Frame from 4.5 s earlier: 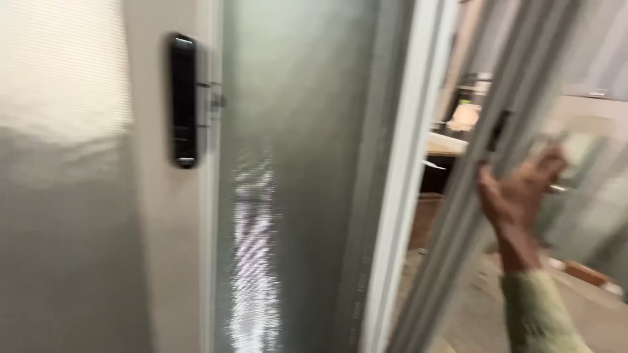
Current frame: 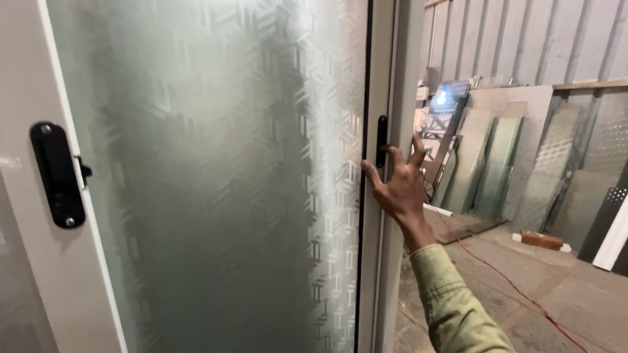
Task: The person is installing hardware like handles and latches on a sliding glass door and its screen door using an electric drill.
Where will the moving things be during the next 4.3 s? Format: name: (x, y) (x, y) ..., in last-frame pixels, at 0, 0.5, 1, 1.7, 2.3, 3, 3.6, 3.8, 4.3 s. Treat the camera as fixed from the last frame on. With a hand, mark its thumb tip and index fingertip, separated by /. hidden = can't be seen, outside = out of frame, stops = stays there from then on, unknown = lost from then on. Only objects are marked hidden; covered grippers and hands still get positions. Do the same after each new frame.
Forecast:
frosted glass sliding door panel: (231, 176) (221, 221) hidden hidden hidden hidden hidden hidden hidden
right hand: (363, 163)/(388, 148) (346, 156)/(369, 153) unknown

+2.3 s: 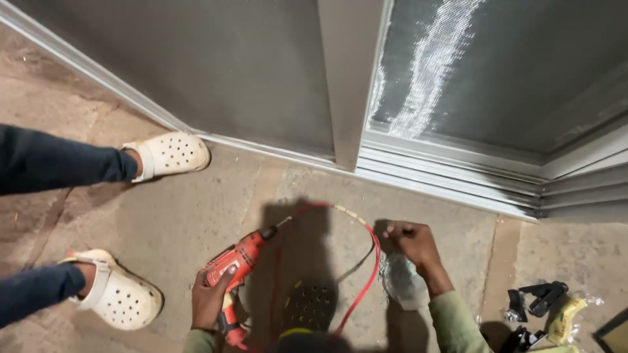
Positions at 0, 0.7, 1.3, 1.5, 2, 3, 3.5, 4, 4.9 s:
red corded electric drill: (235, 262) (306, 216) (361, 201) (363, 187) (369, 186) (387, 180) (519, 141) outside hidden
small silver screw: (389, 231) (423, 189) (486, 178) (531, 155) (544, 159) (580, 156) outside hidden hidden
left hand: (231, 266)/(227, 260) (302, 232)/(291, 206) (357, 226)/(345, 190) (355, 211)/(338, 173) (362, 212)/(340, 172) (381, 203)/(361, 162) unknown
right hand: (390, 229)/(388, 226) (435, 191)/(426, 183) (511, 172)/(500, 168) (581, 152)/(569, 144) (561, 161)/(555, 148) (597, 156)/(577, 146) outside/(626, 119) unknown

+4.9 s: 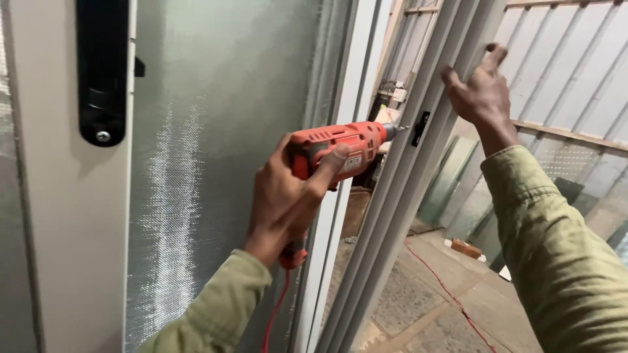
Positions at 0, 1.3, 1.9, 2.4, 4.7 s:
red corded electric drill: (334, 152) (353, 153) (359, 150) (361, 143) hidden
left hand: (342, 150)/(320, 150) (364, 157)/(345, 152) (373, 151)/(352, 150) (378, 142)/(351, 137) unknown
right hand: (446, 63)/(493, 46) (450, 78)/(477, 77) (455, 79)/(479, 84) (456, 82)/(485, 87) (317, 294)/(319, 277)

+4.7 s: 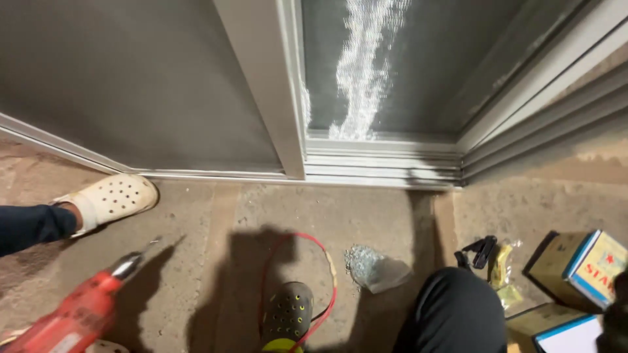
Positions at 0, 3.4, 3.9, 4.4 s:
red corded electric drill: (74, 316) (162, 274) (161, 279) (161, 279)
small silver screw: hidden hidden (212, 234) (246, 249)
right hand: (557, 110)/(581, 88) (182, 255)/(190, 248) (209, 238)/(213, 237) (247, 250)/(250, 247)

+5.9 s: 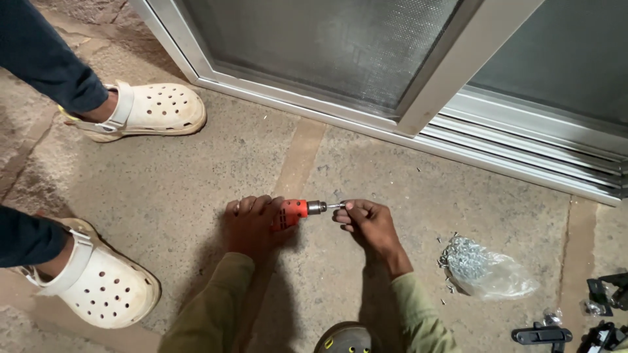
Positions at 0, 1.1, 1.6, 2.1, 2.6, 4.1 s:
red corded electric drill: (280, 212) (291, 195) (298, 214) hidden hidden hidden
small black latch keeper: hidden (608, 310) (622, 340) outside hidden hidden
small silver screw: (344, 205) (352, 187) hidden hidden hidden hidden
left hand: (292, 232)/(280, 202) (307, 199)/(287, 182) (362, 205)/(349, 177) outside unknown
right hand: (349, 205)/(341, 207) (582, 343)/(587, 314) outside outside unknown

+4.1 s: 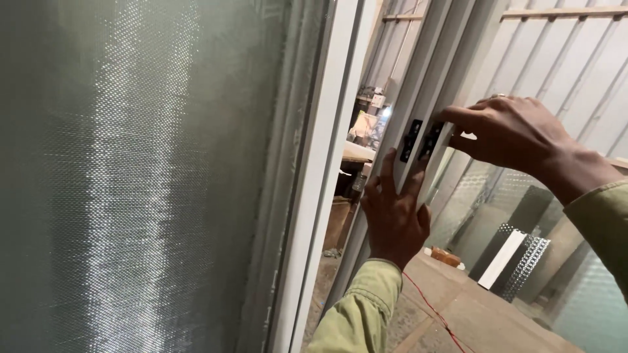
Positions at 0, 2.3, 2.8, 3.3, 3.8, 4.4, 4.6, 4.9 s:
mesh sliding screen door: hidden hidden outside (116, 335) (137, 175) (149, 108) (144, 97) (138, 96)
small black latch keeper: (431, 141) hidden hidden hidden (396, 125) stops

